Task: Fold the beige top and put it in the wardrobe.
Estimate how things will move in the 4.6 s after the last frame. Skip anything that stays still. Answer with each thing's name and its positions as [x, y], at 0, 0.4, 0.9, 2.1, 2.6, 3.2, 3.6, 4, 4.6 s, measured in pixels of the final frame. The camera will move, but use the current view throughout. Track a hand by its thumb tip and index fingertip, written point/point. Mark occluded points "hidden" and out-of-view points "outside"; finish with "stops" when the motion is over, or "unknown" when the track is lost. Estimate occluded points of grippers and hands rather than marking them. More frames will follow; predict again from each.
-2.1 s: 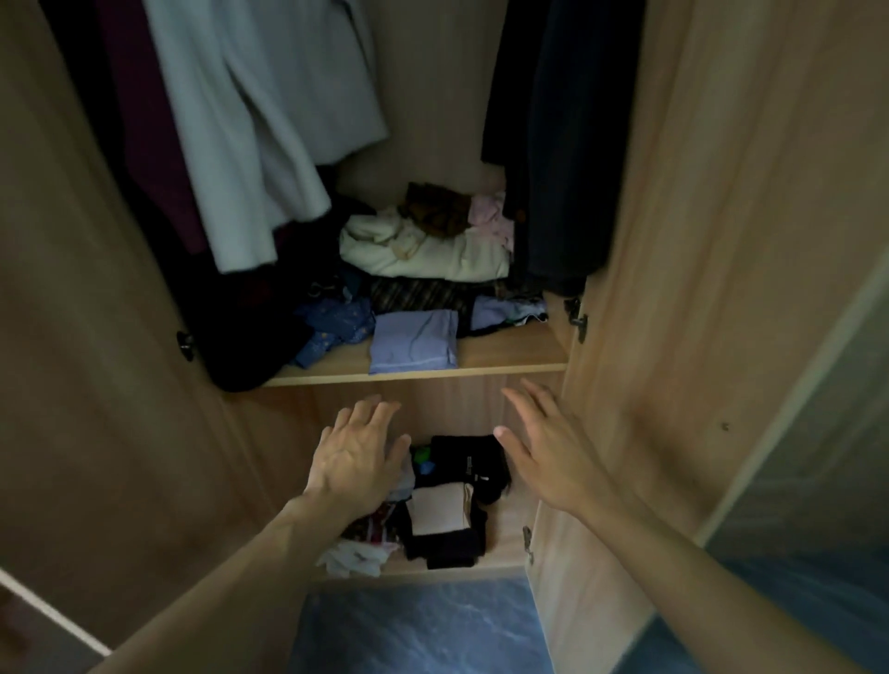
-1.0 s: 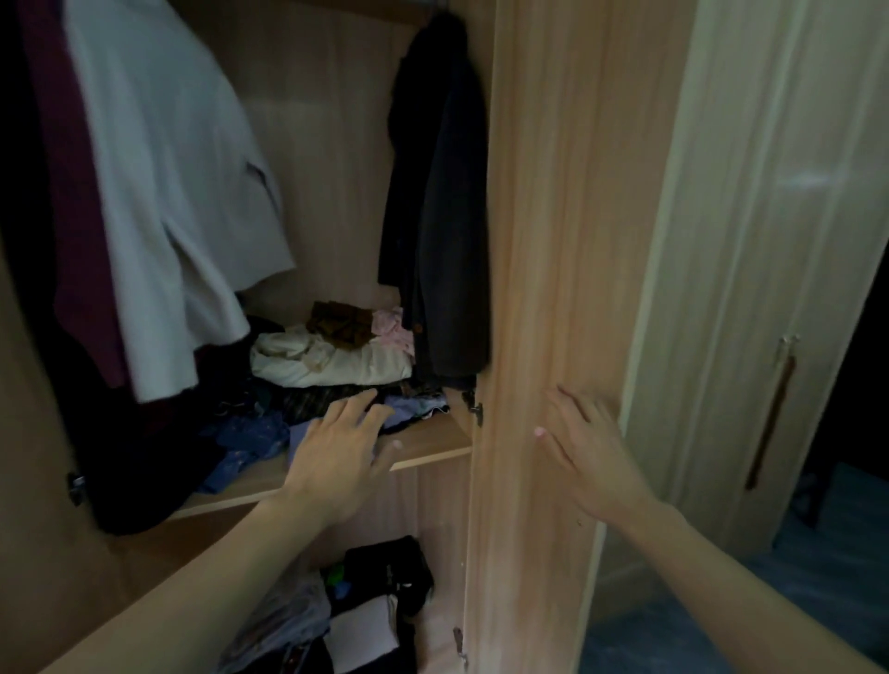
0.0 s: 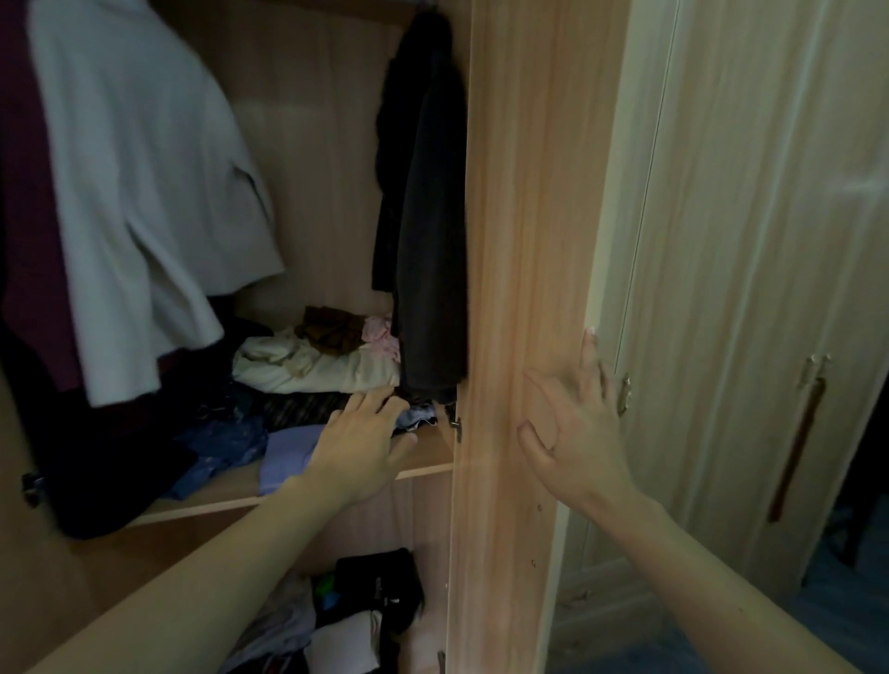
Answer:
light wood wardrobe door: [528, 341] [512, 337] [500, 338] [388, 328] [379, 313] [371, 300] [381, 290] [390, 295] [386, 319]
left hand: [414, 433]/[406, 409] [490, 444]/[502, 384] [470, 460]/[506, 398] [302, 446]/[321, 373] [258, 413]/[273, 353] [250, 384]/[257, 334] [245, 383]/[249, 339] [238, 383]/[240, 340] [189, 413]/[181, 362]
right hand: [523, 423]/[526, 368] [521, 421]/[557, 336] [519, 418]/[523, 340] [326, 391]/[330, 321] [293, 380]/[297, 318] [261, 364]/[266, 307] [259, 359]/[267, 308] [276, 365]/[272, 311] [226, 380]/[228, 332]

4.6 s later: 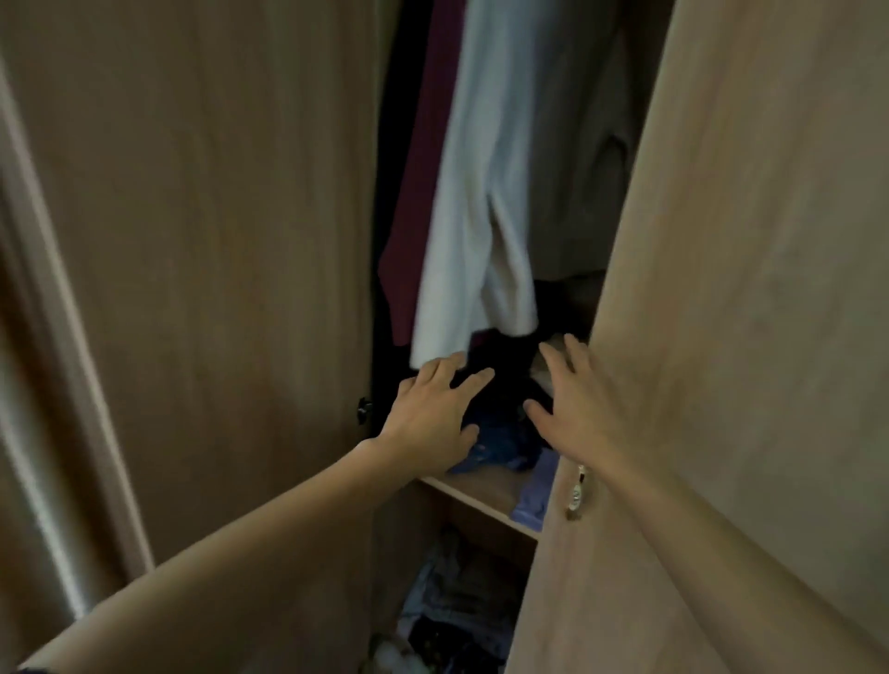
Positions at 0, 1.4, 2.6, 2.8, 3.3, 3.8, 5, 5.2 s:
light wood wardrobe door: [743, 347] [743, 347] [743, 347] [743, 347] [743, 347] [743, 347] [806, 365] [800, 374]
light wood wardrobe door: [222, 292] [190, 238] [245, 303] [277, 303] [366, 283] [415, 279] [462, 273] [462, 277]
left hand: [478, 423]/[489, 361] [40, 325]/[46, 249] [154, 378]/[183, 296] [210, 387]/[250, 310] [357, 396]/[420, 319] [429, 392]/[489, 320] [497, 362]/[571, 300] [497, 359]/[557, 299]
right hand: [526, 398]/[548, 338] [165, 386]/[198, 319] [202, 432]/[252, 341] [264, 432]/[333, 353] [402, 432]/[492, 361] [510, 408]/[580, 357] [620, 438]/[639, 362] [628, 442]/[641, 363]

